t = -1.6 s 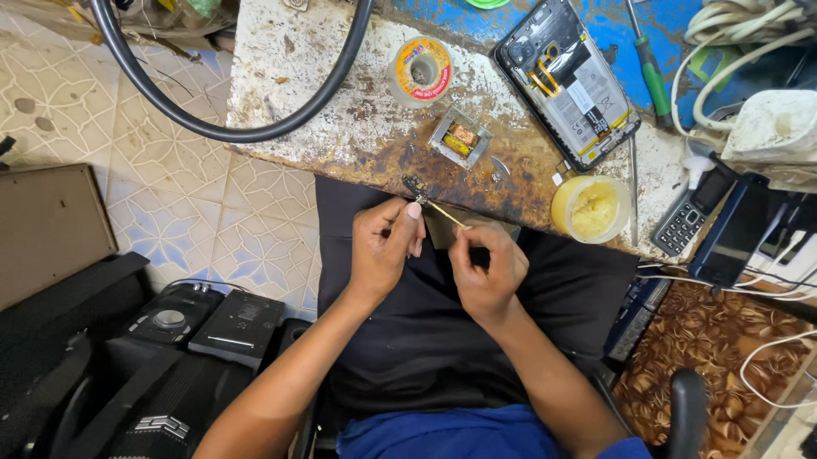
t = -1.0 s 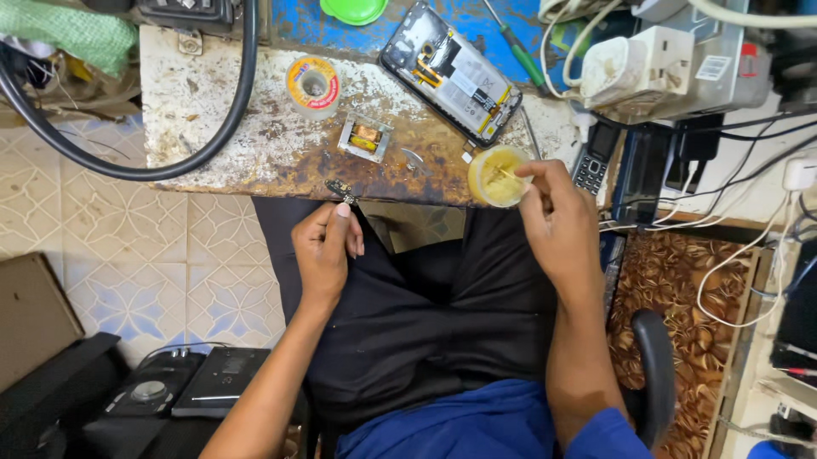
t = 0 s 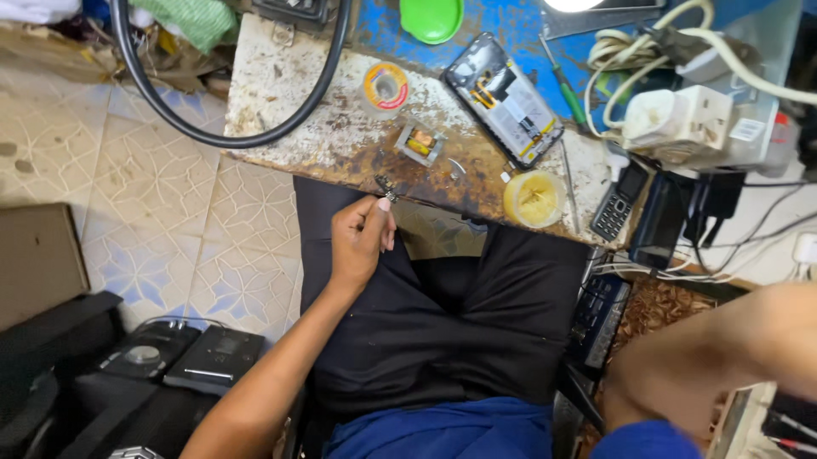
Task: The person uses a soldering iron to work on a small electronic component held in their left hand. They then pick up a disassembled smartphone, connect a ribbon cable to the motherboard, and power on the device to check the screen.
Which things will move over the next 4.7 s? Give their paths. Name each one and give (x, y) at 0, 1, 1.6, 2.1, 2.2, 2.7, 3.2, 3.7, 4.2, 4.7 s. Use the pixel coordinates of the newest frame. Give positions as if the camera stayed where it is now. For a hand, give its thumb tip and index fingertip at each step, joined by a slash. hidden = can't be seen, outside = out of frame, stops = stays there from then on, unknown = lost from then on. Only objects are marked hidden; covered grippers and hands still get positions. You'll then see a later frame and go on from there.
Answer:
soldering iron: hidden (502, 234) (495, 237) (500, 235) (506, 228) (495, 191) (493, 193) stops

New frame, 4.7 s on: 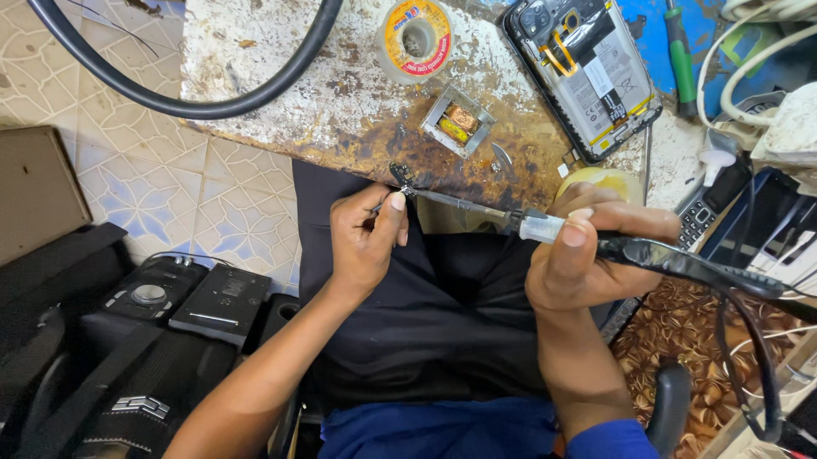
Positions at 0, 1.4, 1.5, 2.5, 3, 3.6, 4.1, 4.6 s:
soldering iron: (545, 229) (550, 242) (550, 243) (543, 239) (547, 241) (556, 222) (566, 243) (535, 270)
left hand: (399, 195)/(400, 241) (401, 194)/(402, 240) (400, 194)/(401, 240) (400, 194)/(400, 239) (401, 193)/(400, 239) (400, 191)/(395, 238) (388, 183)/(383, 228) (389, 183)/(382, 231)
right hand: (581, 221)/(603, 226) (588, 240)/(609, 240) (590, 240)/(609, 240) (580, 237)/(600, 237) (585, 241)/(608, 240) (572, 220)/(593, 218) (597, 261)/(609, 241) (540, 312)/(545, 286)

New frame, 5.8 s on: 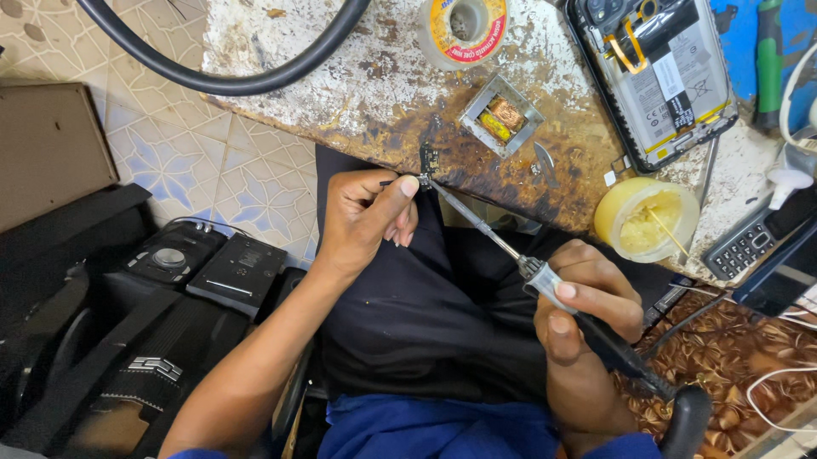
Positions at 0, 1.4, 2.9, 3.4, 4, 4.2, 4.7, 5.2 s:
right hand: (554, 320)/(560, 297) (553, 324)/(561, 296) (560, 323)/(563, 292) (570, 328)/(574, 298) (567, 327)/(575, 299) (562, 319)/(571, 291) (563, 319)/(570, 291) (555, 321)/(563, 297)

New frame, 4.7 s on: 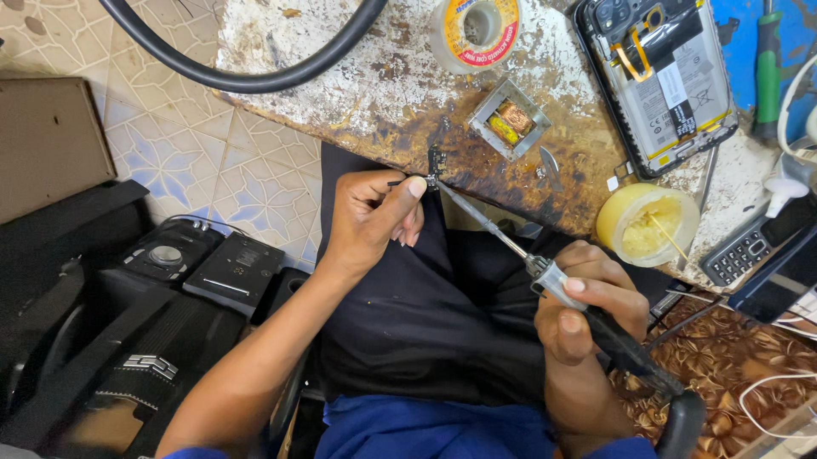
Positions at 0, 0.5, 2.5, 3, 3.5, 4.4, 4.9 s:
small scalpel blade: (549, 159) (549, 159) (549, 159) (549, 159) (543, 189) (472, 230) (433, 178)
left hand: (421, 181)/(410, 229) (424, 180)/(407, 231) (413, 182)/(399, 229) (413, 181)/(394, 232) (412, 178)/(400, 228) stops
right hand: (567, 320)/(573, 292) (562, 320)/(569, 297) outside (516, 241)/(569, 179) (529, 224)/(550, 207) (482, 236)/(483, 229) (437, 178)/(433, 179)

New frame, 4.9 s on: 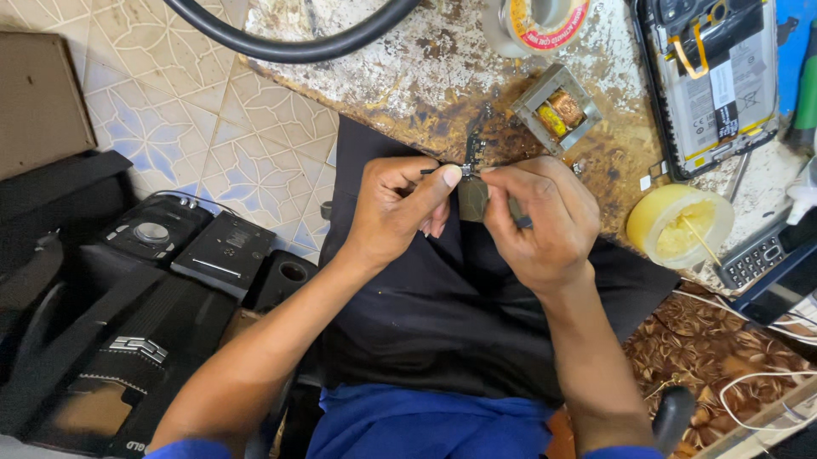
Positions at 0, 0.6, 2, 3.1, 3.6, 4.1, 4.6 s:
small scalpel blade: (485, 171) (481, 172) (480, 172) (478, 172) (478, 173) (483, 173) (569, 178)
right hand: (492, 172)/(484, 172) (494, 169)/(480, 167) (493, 176)/(480, 173) (487, 178)/(475, 174) (488, 174)/(474, 174) (496, 182)/(487, 174) (592, 214)/(573, 197)

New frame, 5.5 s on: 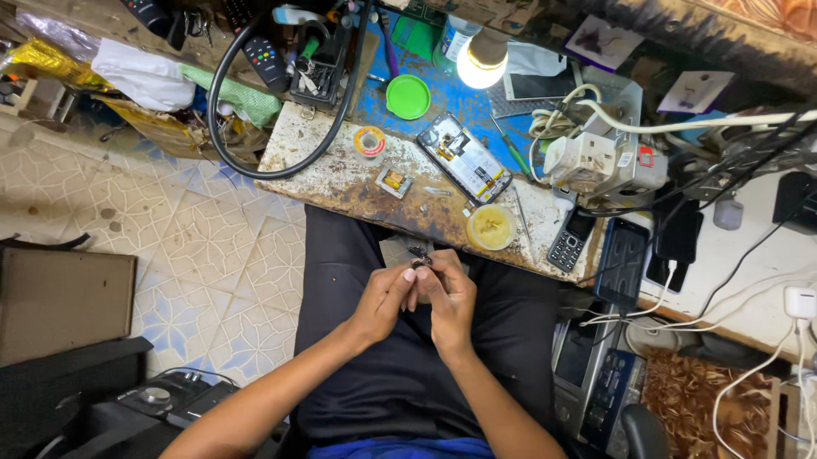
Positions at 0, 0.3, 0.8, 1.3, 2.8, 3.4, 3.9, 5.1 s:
small circuit board: (420, 258) (454, 261) (455, 297) (424, 269) (453, 284) (464, 294) (464, 299) (465, 304)
black charging cable: (430, 261) (463, 268) (467, 298) (447, 298) (633, 333) hidden hidden hidden
left hand: (410, 269)/(421, 295) (426, 279)/(424, 289) (447, 298)/(446, 316) (412, 270)/(419, 295) (447, 284)/(444, 306) (458, 295)/(457, 315) (457, 300)/(459, 322) (459, 306)/(455, 326)
right hand: (422, 265)/(418, 270) (454, 270)/(451, 274) (462, 305)/(460, 300) (446, 301)/(443, 315) (651, 333)/(656, 328) (602, 258)/(658, 250) (604, 254)/(652, 245) (596, 258)/(647, 255)

